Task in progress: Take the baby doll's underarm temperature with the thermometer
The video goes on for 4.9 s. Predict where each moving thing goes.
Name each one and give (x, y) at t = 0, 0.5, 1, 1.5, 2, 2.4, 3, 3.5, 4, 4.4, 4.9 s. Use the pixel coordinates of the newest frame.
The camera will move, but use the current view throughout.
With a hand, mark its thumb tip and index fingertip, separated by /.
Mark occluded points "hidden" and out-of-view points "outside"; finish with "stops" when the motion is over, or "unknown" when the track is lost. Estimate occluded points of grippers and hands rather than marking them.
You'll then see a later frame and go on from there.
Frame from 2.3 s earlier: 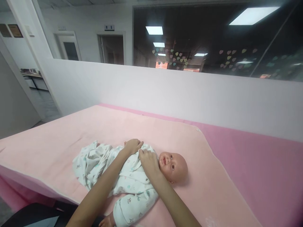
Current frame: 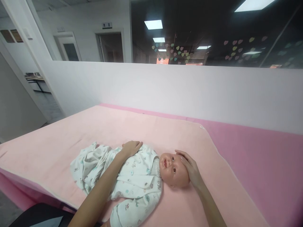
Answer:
left hand: (142, 142)/(139, 149) (142, 142)/(139, 149) (142, 142)/(139, 149) (142, 142)/(139, 149) (142, 142)/(139, 149) (142, 142)/(139, 149) (142, 142)/(139, 149) (139, 140)/(142, 141) (140, 157)/(141, 159) (134, 150)/(137, 154) (136, 153)/(136, 158)
right hand: (180, 155)/(177, 151) (181, 155)/(178, 149) (180, 156)/(176, 153) (180, 156)/(175, 153) (180, 155)/(175, 153) (180, 155)/(176, 155) (180, 155)/(176, 155) (190, 165)/(188, 160) (144, 179)/(142, 182) (145, 157)/(143, 156) unknown

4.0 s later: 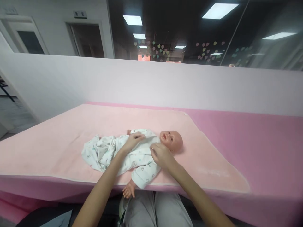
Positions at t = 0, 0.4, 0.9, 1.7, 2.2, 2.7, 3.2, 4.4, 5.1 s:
glass thermometer with blue end: hidden hidden hidden (174, 140) (170, 161) (170, 159) (170, 158) (170, 153) (170, 153)
left hand: (146, 136)/(146, 138) (140, 131)/(141, 135) (142, 133)/(141, 138) (157, 141)/(159, 135) (154, 148)/(159, 139) (154, 144)/(158, 142) (154, 143)/(156, 143) (151, 138)/(153, 140) (153, 142)/(152, 139)
right hand: (153, 148)/(151, 151) (148, 136)/(146, 136) unknown

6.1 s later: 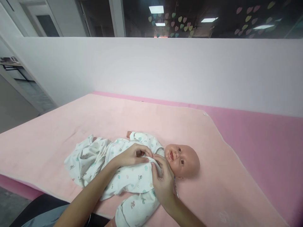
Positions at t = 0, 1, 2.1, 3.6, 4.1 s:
left hand: (149, 160)/(151, 158) (152, 156)/(151, 158) (130, 161)/(135, 159) (135, 167)/(140, 160) (135, 166)/(138, 162)
right hand: (155, 164)/(153, 158) (154, 164)/(152, 160) (149, 166)/(146, 155) (143, 166)/(138, 164) (142, 165)/(139, 163)

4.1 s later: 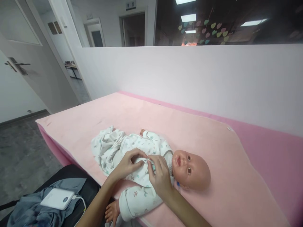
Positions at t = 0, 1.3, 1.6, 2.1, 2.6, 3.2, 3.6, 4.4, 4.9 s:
left hand: (143, 161)/(147, 157) (145, 160)/(149, 157) (144, 156)/(147, 149) (146, 155)/(149, 146) (137, 162)/(145, 158) (126, 163)/(132, 156) (128, 159)/(132, 156) stops
right hand: (150, 161)/(147, 158) (150, 162)/(146, 160) (147, 163)/(146, 159) (149, 161)/(147, 157) (149, 161)/(145, 160) (131, 161)/(131, 159) (132, 156)/(133, 158) (133, 155)/(133, 158) (135, 158)/(132, 158)

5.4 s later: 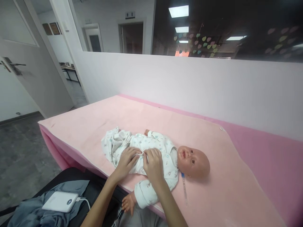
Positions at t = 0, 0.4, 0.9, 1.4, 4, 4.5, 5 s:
glass thermometer with blue end: (185, 189) (185, 189) (185, 185) (238, 175) hidden hidden hidden
left hand: (140, 154)/(143, 154) (143, 154)/(144, 153) (141, 149)/(144, 148) (146, 150)/(149, 151) (171, 198)/(175, 200) (164, 153)/(169, 154) (165, 150)/(168, 153)
right hand: (146, 153)/(143, 155) (146, 155)/(143, 156) (188, 191)/(186, 192) (250, 172)/(246, 196) (189, 182)/(186, 183) (176, 158)/(170, 163) (173, 155)/(170, 159)

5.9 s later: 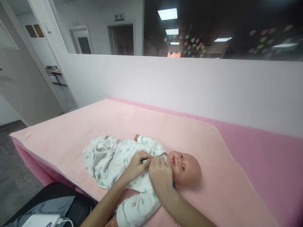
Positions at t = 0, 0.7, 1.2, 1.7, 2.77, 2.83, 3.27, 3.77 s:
left hand: (152, 158)/(157, 160) (152, 156)/(154, 162) (140, 165)/(143, 164) (137, 162)/(141, 162) (127, 167)/(130, 164) (126, 167)/(130, 165) (128, 165)/(129, 166) (127, 160)/(129, 161)
right hand: (158, 165)/(155, 167) (161, 160)/(156, 163) (155, 166)/(154, 168) (140, 165)/(141, 162) (143, 169)/(141, 169) (143, 168)/(141, 169) (145, 170)/(143, 169) (146, 173)/(141, 170)

